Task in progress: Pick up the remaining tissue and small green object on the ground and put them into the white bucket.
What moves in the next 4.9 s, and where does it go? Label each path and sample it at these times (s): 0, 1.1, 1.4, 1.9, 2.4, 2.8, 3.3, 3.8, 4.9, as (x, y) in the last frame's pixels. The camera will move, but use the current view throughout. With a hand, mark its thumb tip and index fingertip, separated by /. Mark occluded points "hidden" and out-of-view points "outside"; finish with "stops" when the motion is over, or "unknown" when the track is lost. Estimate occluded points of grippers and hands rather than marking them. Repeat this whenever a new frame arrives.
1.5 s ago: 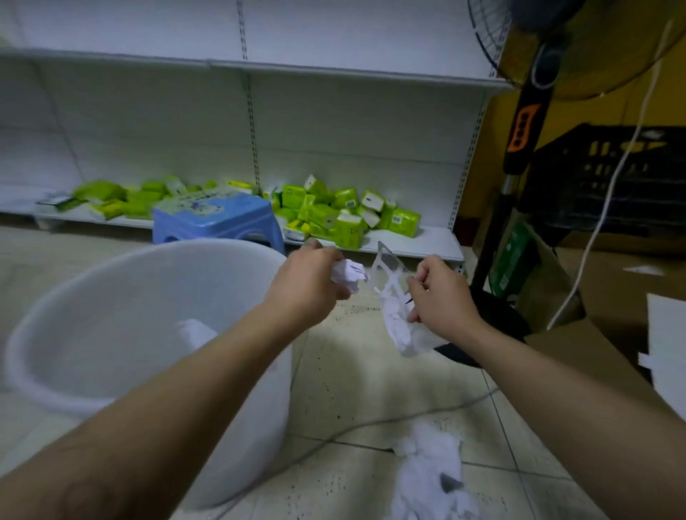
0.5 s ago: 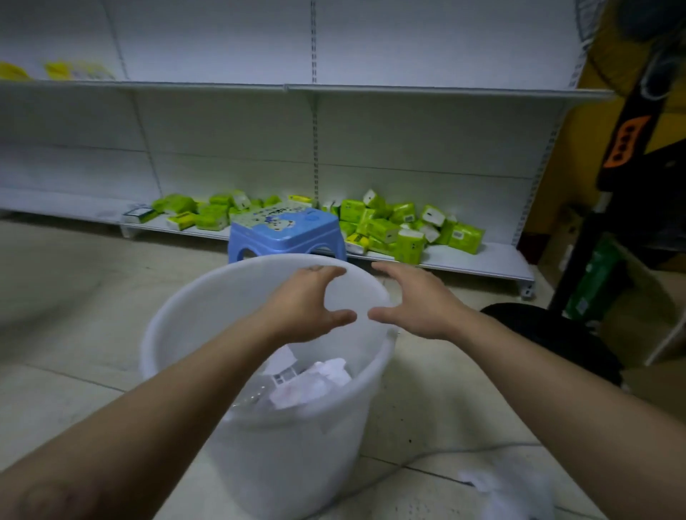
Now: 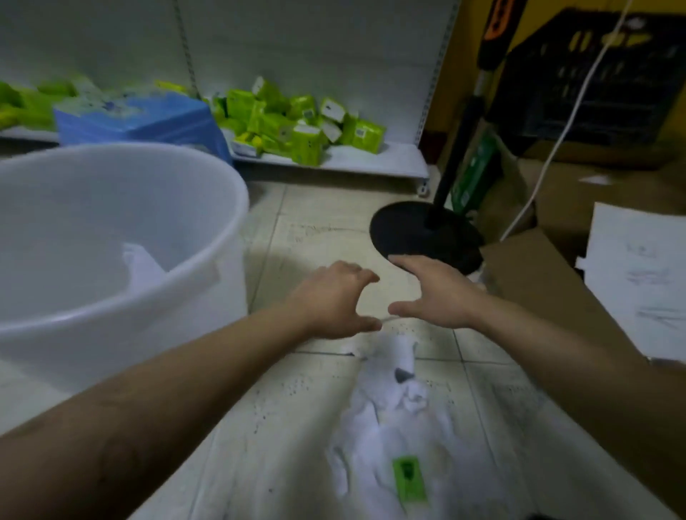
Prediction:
small white tissue: (362, 420) (358, 404) (346, 394) (353, 379) (344, 348) (317, 234) (76, 194) hidden hidden
large crumpled white tissue: (370, 466) (388, 462) (385, 425) (387, 415) (406, 385) (371, 282) (113, 183) hidden hidden
narrow white tissue strip: (338, 472) (338, 472) (338, 472) (338, 472) (338, 472) (338, 472) (338, 472) (338, 472) (360, 404)
small green packet: (408, 479) (408, 479) (408, 479) (408, 479) (408, 479) hidden hidden hidden (405, 461)
left hand: (383, 319)/(377, 269) (337, 398)/(335, 401) (323, 387)/(329, 386) (328, 361)/(334, 363) (327, 335)/(331, 323) (304, 219)/(310, 221) (128, 213)/(127, 175) (291, 243)/(293, 198) (342, 384)/(347, 388)
right hand: (385, 306)/(389, 251) (384, 444)/(385, 432) (398, 411)/(408, 424) (401, 390)/(390, 386) (389, 357)/(396, 350) (378, 263)/(363, 260) (171, 152)/(155, 139) (293, 238)/(297, 175) (395, 477)/(386, 432)

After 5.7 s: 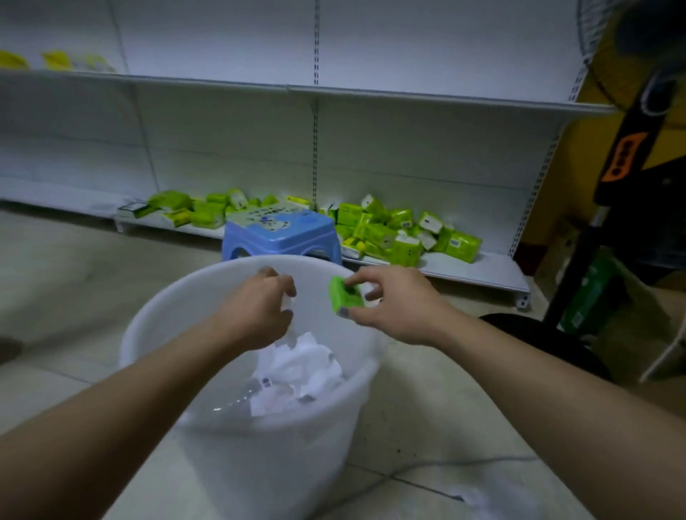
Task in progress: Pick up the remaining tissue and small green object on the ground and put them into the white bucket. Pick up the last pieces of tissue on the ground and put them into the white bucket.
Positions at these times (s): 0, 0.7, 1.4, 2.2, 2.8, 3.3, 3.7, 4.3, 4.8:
flat white tissue sheet: (502, 500) (502, 500) (510, 519) outside (479, 512) (425, 339) (277, 314) hidden hidden
white tissue scrap: outside outside outside outside outside (541, 348) (320, 314) hidden hidden
left hand: (290, 310)/(295, 291) (503, 428)/(496, 388) outside outside (494, 471)/(493, 478) (432, 316)/(440, 316) (282, 306)/(279, 300) (475, 417)/(478, 376) outside/(463, 494)
right hand: (338, 315)/(343, 280) (526, 448)/(519, 389) outside outside outside (501, 336)/(475, 323) (317, 318)/(318, 299) (475, 416)/(470, 354) outside

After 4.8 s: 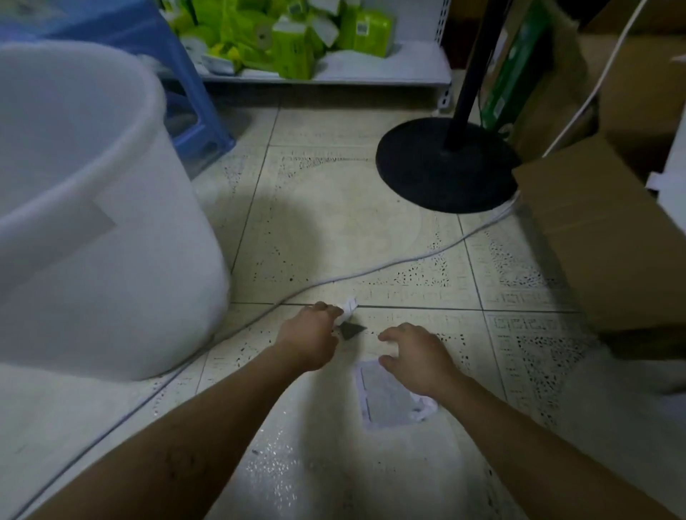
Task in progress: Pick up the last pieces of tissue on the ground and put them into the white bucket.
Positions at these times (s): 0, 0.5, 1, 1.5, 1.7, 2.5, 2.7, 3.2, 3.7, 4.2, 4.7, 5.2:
twisted tissue bit with gray scrap: (347, 317) (347, 313) (344, 303) (324, 279) (314, 241) outside hidden hidden hidden hidden hidden hidden
white plastic grid with tissue: (392, 395) (391, 389) (398, 339) (349, 330) (346, 282) outside outside hidden hidden hidden hidden hidden
small thin tissue piece: hidden hidden hidden hidden hidden hidden hidden outside outside outside outside (529, 206)
long thin tissue piece: hidden hidden hidden hidden hidden hidden hidden hidden hidden outside outside (634, 280)
left hand: (336, 334)/(343, 301) (353, 323)/(339, 305) (347, 303)/(337, 307) (315, 280)/(310, 272) (302, 243)/(298, 234) outside outside (612, 309)/(624, 226) outside outside outside (501, 153)/(525, 190)
right hand: (378, 356)/(379, 333) (414, 396)/(437, 374) (424, 345)/(420, 334) (372, 320)/(374, 336) (372, 282)/(373, 301) outside outside (625, 326)/outside unknown

